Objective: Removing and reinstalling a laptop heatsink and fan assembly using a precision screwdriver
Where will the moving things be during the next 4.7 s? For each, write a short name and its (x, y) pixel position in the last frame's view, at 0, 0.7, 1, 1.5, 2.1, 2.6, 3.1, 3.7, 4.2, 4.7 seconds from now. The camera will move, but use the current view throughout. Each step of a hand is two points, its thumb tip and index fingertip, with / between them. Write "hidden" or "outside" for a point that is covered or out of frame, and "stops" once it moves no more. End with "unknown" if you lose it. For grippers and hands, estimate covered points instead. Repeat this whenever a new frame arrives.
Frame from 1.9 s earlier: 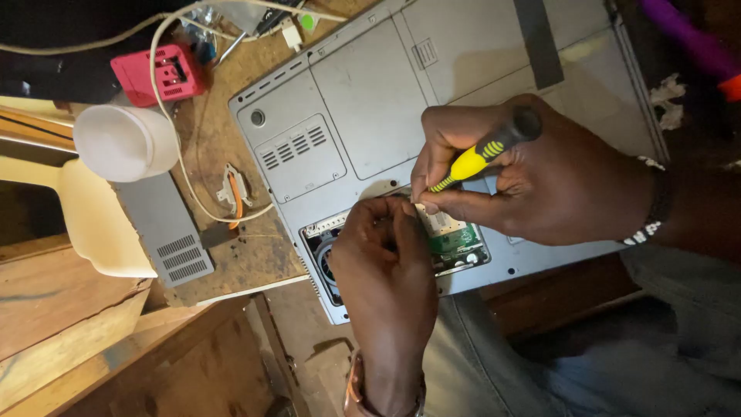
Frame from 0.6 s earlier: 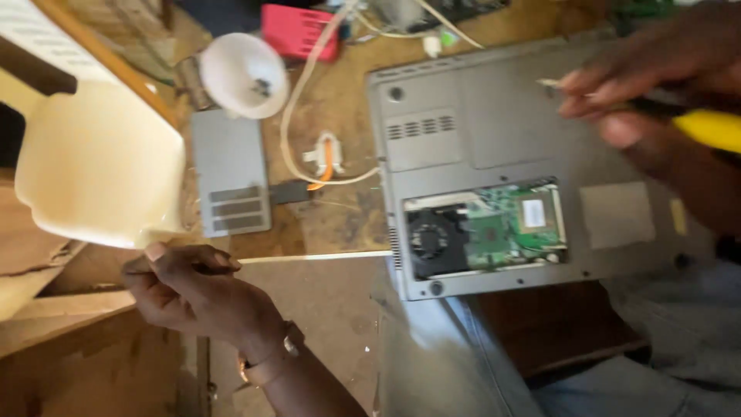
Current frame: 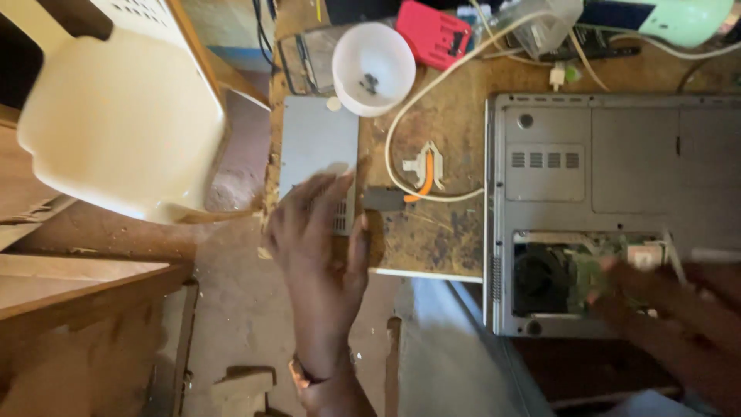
heatsink with copper heat pipe: (425, 186) (424, 180) (385, 193) (358, 171) (412, 173) (601, 242) (624, 277) (666, 306) (598, 277) (578, 291)
left hand: (358, 215)/(350, 179) (392, 221)/(393, 195) (348, 241)/(360, 213) (343, 223)/(332, 196) (392, 242)/(371, 208) (566, 294)/(566, 260) (588, 323)/(588, 295) (620, 341)/(622, 308) (625, 346)/(624, 294) (611, 326)/(606, 308)
right hand: (629, 349)/(589, 288) (714, 314)/(660, 255) (714, 289)/(662, 241) (696, 284)/(643, 238) (722, 303)/(656, 247) outside/(706, 236) outside outside/(723, 234) outside/(736, 285) (724, 290)/(661, 281)

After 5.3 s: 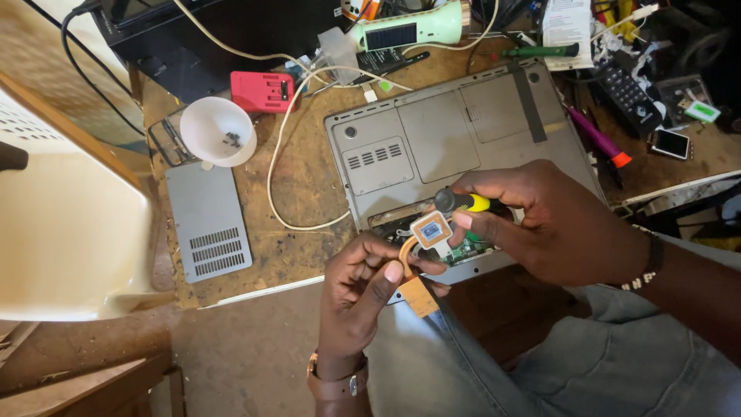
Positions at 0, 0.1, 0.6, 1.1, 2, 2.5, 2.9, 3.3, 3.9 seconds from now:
yellow and black precision screwdriver: (474, 203) (476, 198) (705, 236) outside outside outside outside hidden outside
heatsink with copper heat pipe: (409, 253) (410, 250) (464, 330) outside outside outside hidden hidden hidden
left hand: (397, 267)/(405, 264) (399, 270)/(411, 256) (460, 371)/(457, 314) outside outside/(560, 382) outside/(549, 375) unknown
right hand: (461, 219)/(446, 190) (458, 213)/(448, 220) (698, 262)/(632, 214) outside outside outside/(689, 336) outside unknown

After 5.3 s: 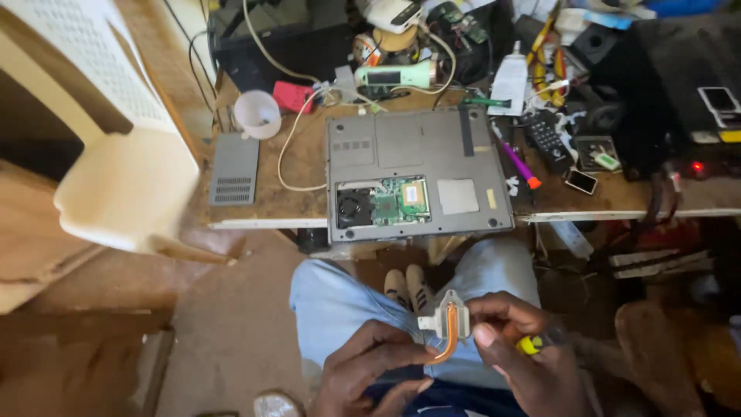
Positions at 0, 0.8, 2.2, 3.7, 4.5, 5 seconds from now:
yellow and black precision screwdriver: (531, 344) (528, 347) (533, 342) (519, 270) (469, 173) (468, 175)
heatsink with copper heat pipe: (446, 345) (448, 344) (457, 340) (461, 265) (428, 194) (424, 198)
left hand: (431, 378)/(433, 356) (415, 372)/(403, 341) (372, 345)/(382, 348) (352, 331)/(345, 318) (321, 343)/(315, 321) (344, 329)/(338, 305)
right hand: (481, 331)/(457, 322) (476, 334)/(462, 322) (483, 332)/(480, 322) (481, 260)/(481, 253) (441, 178)/(437, 172) (437, 183)/(435, 179)

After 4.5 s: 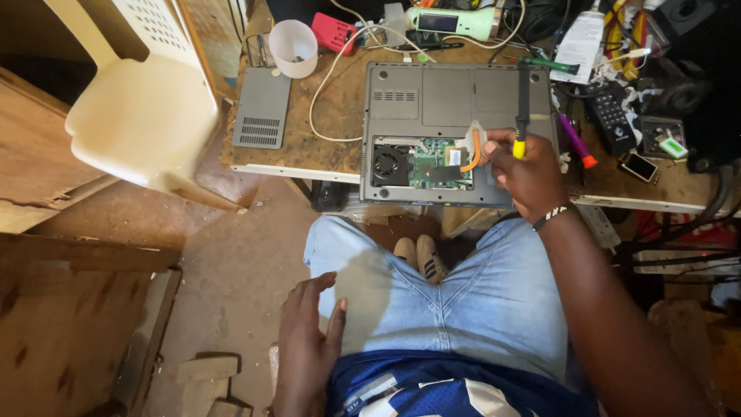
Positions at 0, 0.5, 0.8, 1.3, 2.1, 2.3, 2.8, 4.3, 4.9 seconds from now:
yellow and black precision screwdriver: (520, 146) (518, 148) (515, 147) (512, 146) (515, 150) (512, 149) (506, 150) (495, 158) (494, 258)
heatsink with copper heat pipe: (469, 163) (465, 167) (462, 170) (461, 169) (460, 172) (459, 173) (453, 173) (450, 171) (440, 186)
left hand: (342, 303)/(336, 280) (366, 293)/(361, 268) (374, 288)/(369, 263) (407, 274)/(403, 247) (395, 284)/(391, 256) (394, 283)/(390, 256) (396, 282)/(391, 253) (393, 285)/(390, 259) (359, 333)/(358, 299)
right hand: (487, 148)/(483, 141) (482, 153)/(480, 148) (480, 157)/(474, 138) (481, 155)/(475, 138) (476, 161)/(476, 143) (477, 159)/(477, 147) (471, 159)/(468, 146) (466, 168)/(467, 142) (480, 250)/(465, 241)

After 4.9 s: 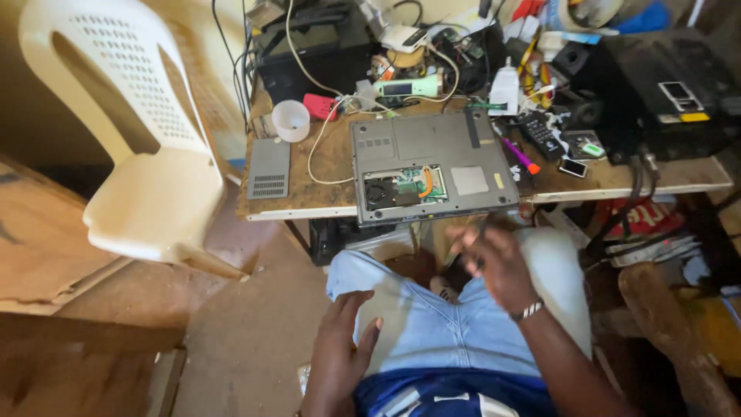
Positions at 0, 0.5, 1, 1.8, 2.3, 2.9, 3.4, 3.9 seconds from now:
yellow and black precision screwdriver: (477, 241) hidden hidden (419, 192) (427, 177) (456, 155) (457, 114) (423, 130)
heatsink with copper heat pipe: (425, 189) (425, 189) (425, 189) (402, 195) (405, 174) (435, 156) (447, 122) (407, 144)
left hand: (379, 320)/(373, 294) (393, 325)/(390, 298) (404, 298)/(403, 277) (434, 263)/(430, 265) (430, 247)/(424, 249) (312, 181)/(332, 187) (322, 181)/(337, 185) (334, 191)/(345, 187)

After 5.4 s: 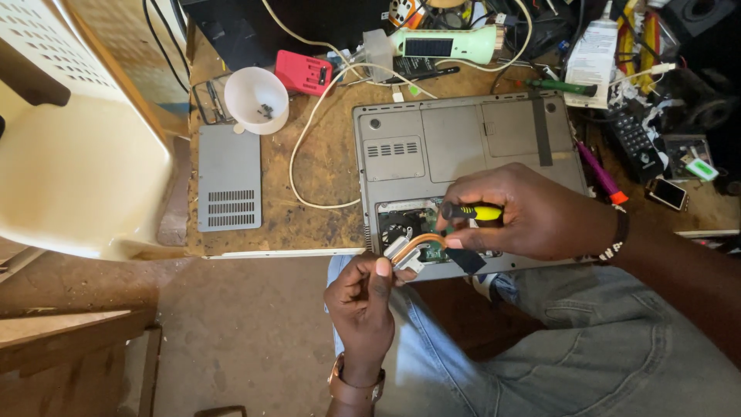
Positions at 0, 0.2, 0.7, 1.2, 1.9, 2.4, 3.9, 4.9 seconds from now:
yellow and black precision screwdriver: (482, 213) (481, 215) (482, 215) (482, 212) (478, 211) (464, 225) (486, 194) (483, 201)
heatsink with copper heat pipe: (431, 241) (429, 239) (431, 236) (430, 234) (424, 230) (421, 230) (461, 241) (413, 206)
left hand: (382, 261)/(398, 274) (380, 262)/(396, 274) (368, 260)/(398, 265) (367, 263)/(397, 259) (367, 260)/(391, 267) (437, 300)/(366, 221) (427, 269)/(420, 244) (413, 262)/(400, 257)
right hand: (446, 247)/(442, 241) (449, 246)/(442, 244) (448, 242)/(452, 246) (449, 240)/(445, 240) (443, 230)/(485, 235) (435, 244)/(439, 248) (466, 214)/(455, 207) (449, 218)/(450, 230)

